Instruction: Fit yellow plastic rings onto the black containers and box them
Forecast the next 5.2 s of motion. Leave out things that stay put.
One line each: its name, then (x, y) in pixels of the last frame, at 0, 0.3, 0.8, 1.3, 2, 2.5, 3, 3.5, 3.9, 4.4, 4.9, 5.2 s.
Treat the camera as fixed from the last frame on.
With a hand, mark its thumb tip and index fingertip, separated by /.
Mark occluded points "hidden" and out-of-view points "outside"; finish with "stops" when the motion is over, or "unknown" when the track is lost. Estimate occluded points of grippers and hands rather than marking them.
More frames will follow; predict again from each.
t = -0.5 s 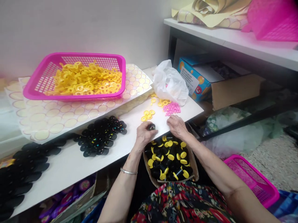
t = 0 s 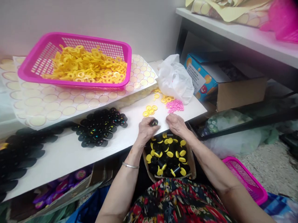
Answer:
yellow plastic ring: (154, 108) (154, 108) (154, 108) (154, 108) (155, 108) (161, 105) (156, 131) (156, 122) stops
left hand: (160, 126)/(156, 121) (160, 126)/(157, 121) (160, 127)/(158, 122) (158, 126)/(159, 123) (159, 127)/(157, 122) (157, 127)/(153, 118) (157, 133)/(153, 131) (149, 124)/(148, 123) unknown
right hand: (168, 120)/(167, 122) (168, 118)/(167, 120) (164, 118)/(163, 121) (156, 122)/(154, 124) (159, 111)/(154, 108) (159, 110)/(159, 105) (159, 143)/(156, 127) (154, 127)/(154, 123) (154, 124)/(155, 122) (154, 116)/(152, 122) stops

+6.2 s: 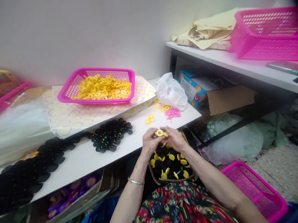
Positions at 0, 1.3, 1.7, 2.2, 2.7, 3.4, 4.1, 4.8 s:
yellow plastic ring: (160, 133) (189, 172) (185, 169) (189, 174) (180, 162) hidden hidden hidden
left hand: (165, 137)/(162, 132) (192, 178)/(193, 176) (189, 172)/(189, 167) (191, 176)/(193, 174) (181, 164)/(184, 161) (133, 130)/(130, 132) (161, 130)/(158, 126) (164, 130)/(160, 126)
right hand: (166, 128)/(160, 130) (189, 178)/(182, 170) (186, 171)/(180, 162) (187, 177)/(181, 164) (179, 168)/(173, 157) (176, 133)/(176, 132) (170, 124)/(168, 126) (169, 124)/(168, 126)

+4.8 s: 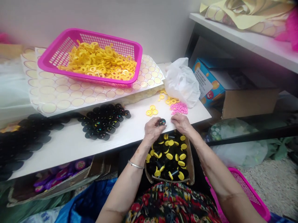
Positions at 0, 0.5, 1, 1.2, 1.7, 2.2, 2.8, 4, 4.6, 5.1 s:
black plastic container: (162, 122) (160, 123) (161, 123) (161, 122) (163, 123) (163, 123) (163, 123) (164, 125) (165, 131) hidden
yellow plastic ring: (155, 112) (155, 112) (155, 112) (155, 112) (163, 114) (164, 118) (165, 124) (164, 122) (165, 127) (173, 153)
left hand: (166, 126)/(162, 120) (164, 126)/(163, 123) (164, 126)/(164, 121) (165, 126)/(164, 121) (155, 122)/(153, 118) (168, 138)/(165, 137) (162, 122)/(159, 121) (162, 118)/(163, 120) (170, 133)/(167, 127) (173, 158)/(174, 156)
right hand: (173, 120)/(171, 123) (163, 120)/(162, 124) (162, 118)/(161, 121) (157, 110)/(158, 111) (168, 112)/(166, 115) (168, 144)/(164, 146) (163, 128)/(163, 124) (163, 116)/(163, 122) (178, 124)/(170, 125) (169, 160)/(163, 149)

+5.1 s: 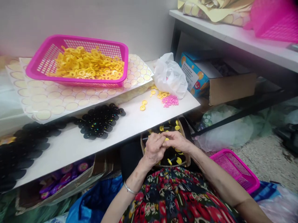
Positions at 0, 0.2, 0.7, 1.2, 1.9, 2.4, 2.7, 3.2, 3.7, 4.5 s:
yellow plastic ring: (167, 140) (166, 152) (165, 143) hidden hidden hidden hidden hidden hidden hidden
left hand: (167, 144)/(168, 142) (168, 155)/(168, 152) (145, 128)/(147, 122) (123, 113)/(124, 110) (132, 115)/(135, 114) (144, 119)/(141, 111) (144, 119)/(141, 114) (146, 120)/(142, 113) (146, 119)/(144, 116) (146, 120)/(145, 116)
right hand: (163, 145)/(158, 138) (163, 155)/(160, 151) (163, 146)/(161, 137) (166, 128)/(163, 127) (163, 112)/(162, 115) (163, 117)/(161, 118) (162, 114)/(161, 118) (162, 111)/(160, 114) (145, 113)/(144, 116) (144, 112)/(142, 113)

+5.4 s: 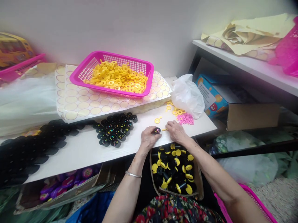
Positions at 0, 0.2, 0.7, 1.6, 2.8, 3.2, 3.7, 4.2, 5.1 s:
black plastic container: (157, 131) (157, 131) (154, 131) (157, 134) (167, 149) hidden hidden hidden hidden
yellow plastic ring: (165, 129) (168, 131) (157, 128) (158, 131) (169, 148) (174, 158) (177, 168) (180, 161) hidden
left hand: (160, 135)/(158, 129) (160, 135)/(158, 128) (160, 134)/(158, 128) (157, 126)/(158, 129) (172, 157)/(170, 144) (177, 168)/(177, 156) (182, 179)/(184, 167) (170, 163)/(175, 152) (148, 127)/(151, 126)
right hand: (171, 129)/(167, 130) (170, 134)/(166, 128) (158, 131)/(157, 129) (158, 125)/(156, 129) (170, 137)/(166, 143) (176, 164)/(169, 154) (178, 175)/(169, 165) (176, 167)/(173, 156) (175, 153)/(176, 149)

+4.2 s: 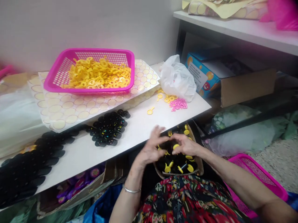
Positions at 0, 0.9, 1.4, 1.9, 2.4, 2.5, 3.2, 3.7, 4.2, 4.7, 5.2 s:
black plastic container: hidden (141, 119) (152, 120) stops
left hand: (166, 150)/(170, 139) (140, 121)/(143, 119) (157, 123)/(154, 117) (158, 124)/(155, 119) stops
right hand: (173, 153)/(170, 143) (170, 140)/(172, 136) (173, 110)/(172, 111) (167, 112)/(165, 114) (163, 120)/(163, 122) (163, 121)/(163, 122) (162, 115)/(162, 117) (162, 115)/(162, 116) (155, 119)/(153, 122) (155, 120)/(152, 122) (155, 113)/(150, 110)

